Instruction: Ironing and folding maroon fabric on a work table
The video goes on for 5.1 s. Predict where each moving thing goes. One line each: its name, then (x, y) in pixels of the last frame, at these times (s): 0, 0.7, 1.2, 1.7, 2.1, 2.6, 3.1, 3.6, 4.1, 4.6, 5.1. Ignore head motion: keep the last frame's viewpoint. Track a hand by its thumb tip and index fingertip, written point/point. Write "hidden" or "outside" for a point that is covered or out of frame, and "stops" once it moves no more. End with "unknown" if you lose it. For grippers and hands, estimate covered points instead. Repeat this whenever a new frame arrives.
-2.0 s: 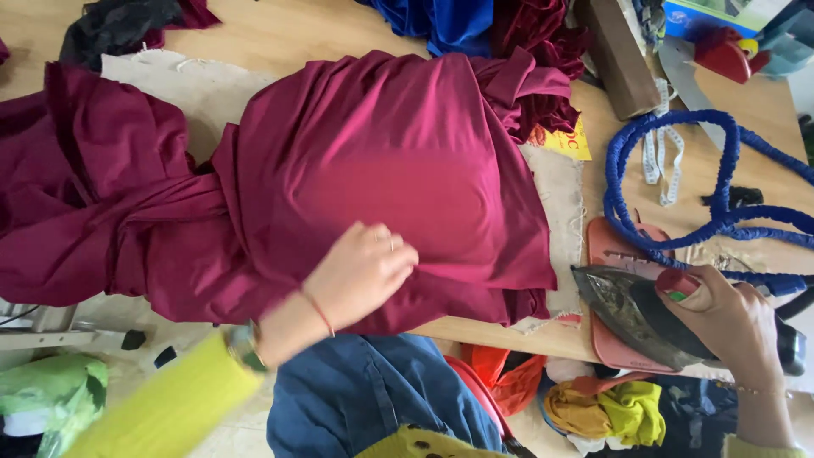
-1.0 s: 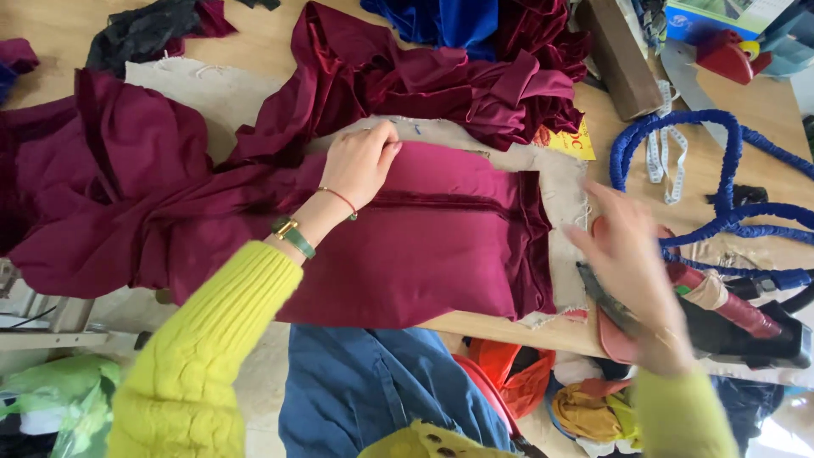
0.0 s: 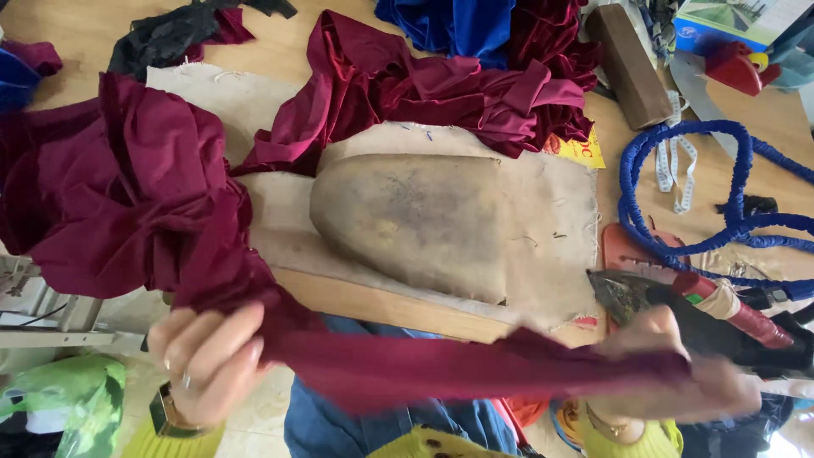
maroon velvet garment: (223, 254) (223, 227) (230, 231) (195, 246) (188, 250) (239, 269) (271, 316) (259, 328) (266, 336) (253, 345) (230, 391)
left hand: (280, 347)/(261, 341) (317, 169)/(301, 172) (330, 199)/(319, 189) (274, 206)/(263, 206) (268, 199)/(262, 210) (190, 199)/(203, 203) (292, 228)/(294, 217) (277, 216)/(278, 218) (309, 234)/(303, 197) (300, 236)/(280, 224) (284, 273)/(265, 270)
right hand: (637, 362)/(634, 278) (510, 182)/(515, 173) (499, 190)/(499, 187) (492, 190)/(504, 189) (502, 188)/(504, 194) (548, 205)/(551, 194) (706, 186)/(727, 163) (718, 159)/(729, 134) (732, 154)/(733, 125) (744, 152)/(747, 125) (767, 140)/(750, 118)

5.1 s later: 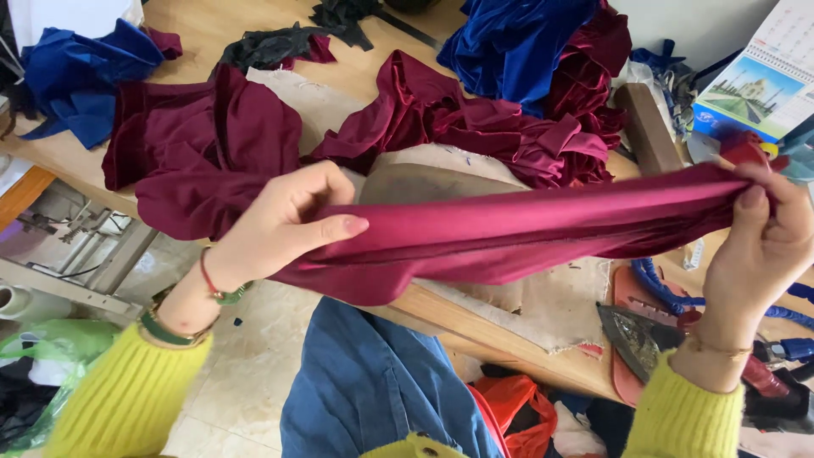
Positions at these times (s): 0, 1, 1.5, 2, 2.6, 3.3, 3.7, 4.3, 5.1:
maroon velvet garment: (356, 254) (319, 232) (343, 229) (335, 187) (343, 224) (314, 206) (306, 204) (321, 197) (335, 199)
left hand: (363, 222)/(349, 218) (349, 189)/(320, 185) (364, 188)/(349, 177) (340, 224)/(331, 221) (337, 211)/(338, 206) (453, 257)/(444, 211) (382, 214)/(381, 180) (433, 234)/(432, 194) (459, 255)/(456, 209)
right hand: (760, 183)/(747, 166) (550, 203)/(547, 202) (543, 247)/(545, 250) (536, 300)/(535, 309) (547, 294)/(549, 277) (527, 213)/(534, 216) (511, 221)/(516, 191) (500, 261)/(503, 221) (501, 252)/(506, 216)

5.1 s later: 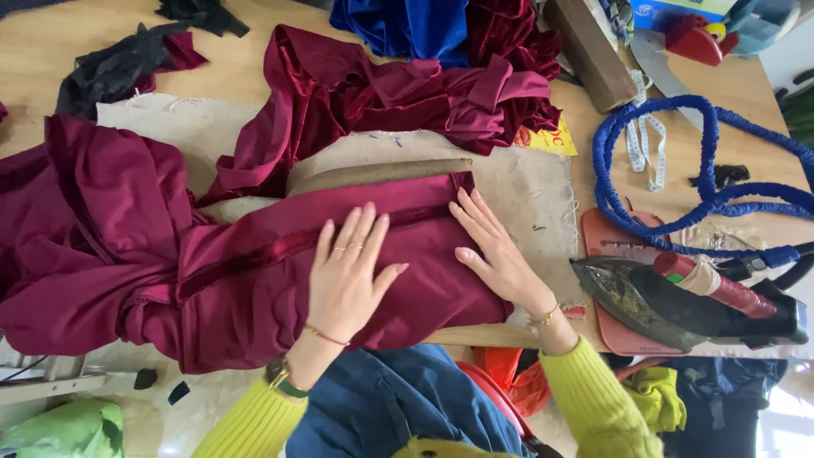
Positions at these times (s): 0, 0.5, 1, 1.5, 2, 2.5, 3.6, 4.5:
maroon velvet garment: (229, 267) (197, 273) stops
maroon pressing cloth: (388, 99) (384, 100) (428, 98) (479, 95) (392, 104) (417, 80) (389, 176) (381, 182)
left hand: (407, 265)/(388, 216) (280, 177)/(262, 152) unknown
right hand: (452, 250)/(447, 204) (480, 253)/(468, 208) (475, 256)/(475, 212) (369, 199)/(375, 145) (470, 106)/(470, 76) (626, 64)/(620, 37) (443, 267)/(430, 218) (658, 286)/(679, 267)

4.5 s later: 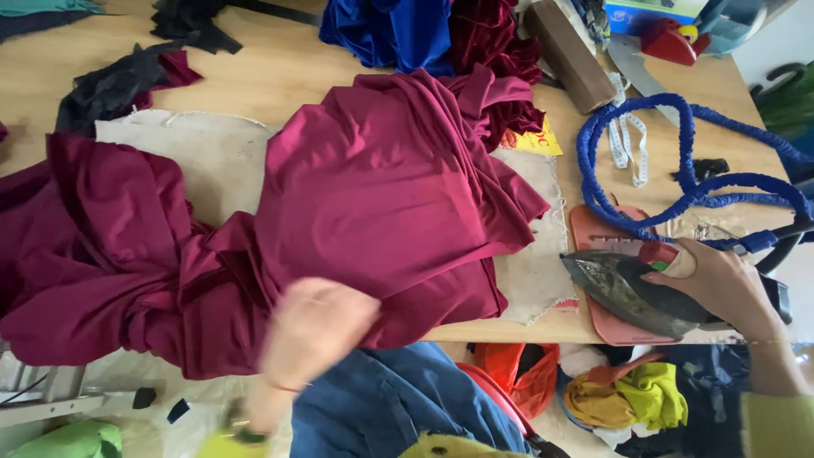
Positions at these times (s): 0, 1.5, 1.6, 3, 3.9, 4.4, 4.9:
maroon pressing cloth: (388, 184) (388, 184) (388, 184) (388, 184) (390, 181) (403, 134) (411, 113)
steam iron with red handle: (661, 290) (450, 213) (461, 213) (572, 252) (650, 296) stops
left hand: (360, 310)/(364, 307) (165, 220)/(142, 211) (167, 221)/(143, 211) (168, 224)/(148, 214) (427, 278)/(412, 268) (368, 118)/(367, 135) (447, 192)/(447, 160)
right hand: (645, 275)/(664, 257) (413, 197)/(441, 165) (435, 198)/(460, 162) (564, 224)/(565, 200) (651, 264)/(668, 253) (647, 264)/(667, 256) (645, 259)/(668, 254)

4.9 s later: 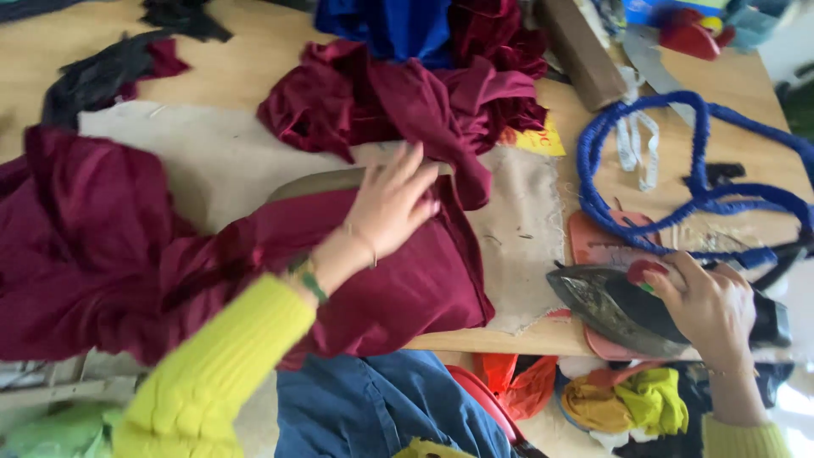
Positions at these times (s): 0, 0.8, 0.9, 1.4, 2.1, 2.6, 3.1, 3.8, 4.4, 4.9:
maroon velvet garment: (223, 267) (236, 273) (224, 276) (109, 293) (151, 366) (142, 384) (124, 314) (15, 276) (85, 279) (85, 279)
maroon pressing cloth: (407, 102) (407, 102) (407, 102) (407, 102) (407, 102) (407, 102) (407, 102) (407, 102) (407, 102) (422, 112)
left hand: (436, 199)/(437, 165) (441, 213)/(435, 210) (424, 214)/(420, 210) (221, 208)/(230, 207) (201, 255)/(206, 231) (192, 321)/(174, 318) (129, 426)/(133, 371) (224, 158)/(207, 114) (346, 305)/(327, 263) (407, 302)/(381, 249)
right hand: (648, 273)/(673, 269) (474, 263)/(490, 222) (445, 264)/(456, 217) (421, 325)/(439, 311) (417, 250)/(413, 221) (405, 256)/(400, 219) (362, 321)/(368, 305) (461, 38)/(450, 39) (452, 249)/(445, 209) (446, 153)/(451, 140)

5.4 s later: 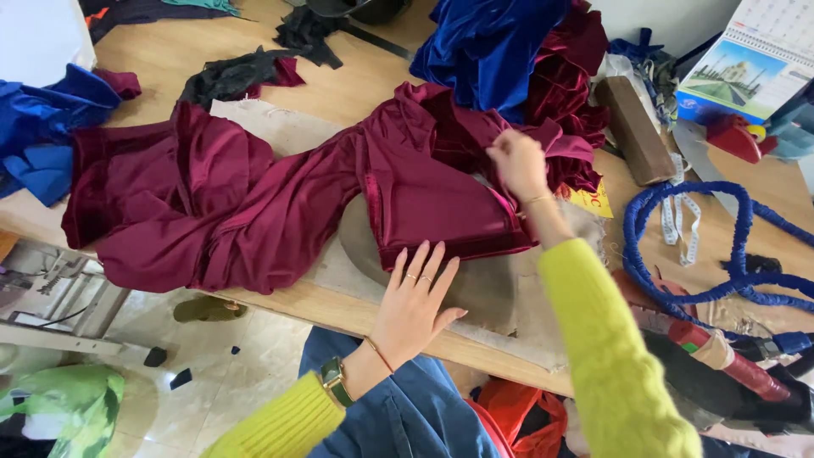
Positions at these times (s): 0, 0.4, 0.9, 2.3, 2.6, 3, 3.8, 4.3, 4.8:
maroon pressing cloth: (496, 134) (549, 122) (559, 115) (501, 142) (481, 202) (467, 190) (423, 207) stops
steam iron with red handle: (700, 375) (700, 375) (700, 375) (700, 375) (700, 375) (700, 375) (681, 370) (579, 329) (413, 243)
left hand: (469, 309)/(458, 257) (504, 128)/(509, 77) (446, 87)/(454, 79) (372, 119)/(358, 128) (390, 331)/(372, 303) (459, 291)/(454, 237) (416, 305)/(398, 259) (266, 193)/(240, 184) (268, 195)/(247, 189)
right hand: (488, 150)/(494, 146) (599, 63)/(595, 69) (611, 59)/(623, 55) (610, 120)/(611, 140) (581, 267)/(575, 255) (458, 277)/(454, 228) (696, 358)/(720, 323) (611, 297)/(633, 258) (448, 235)/(478, 208)

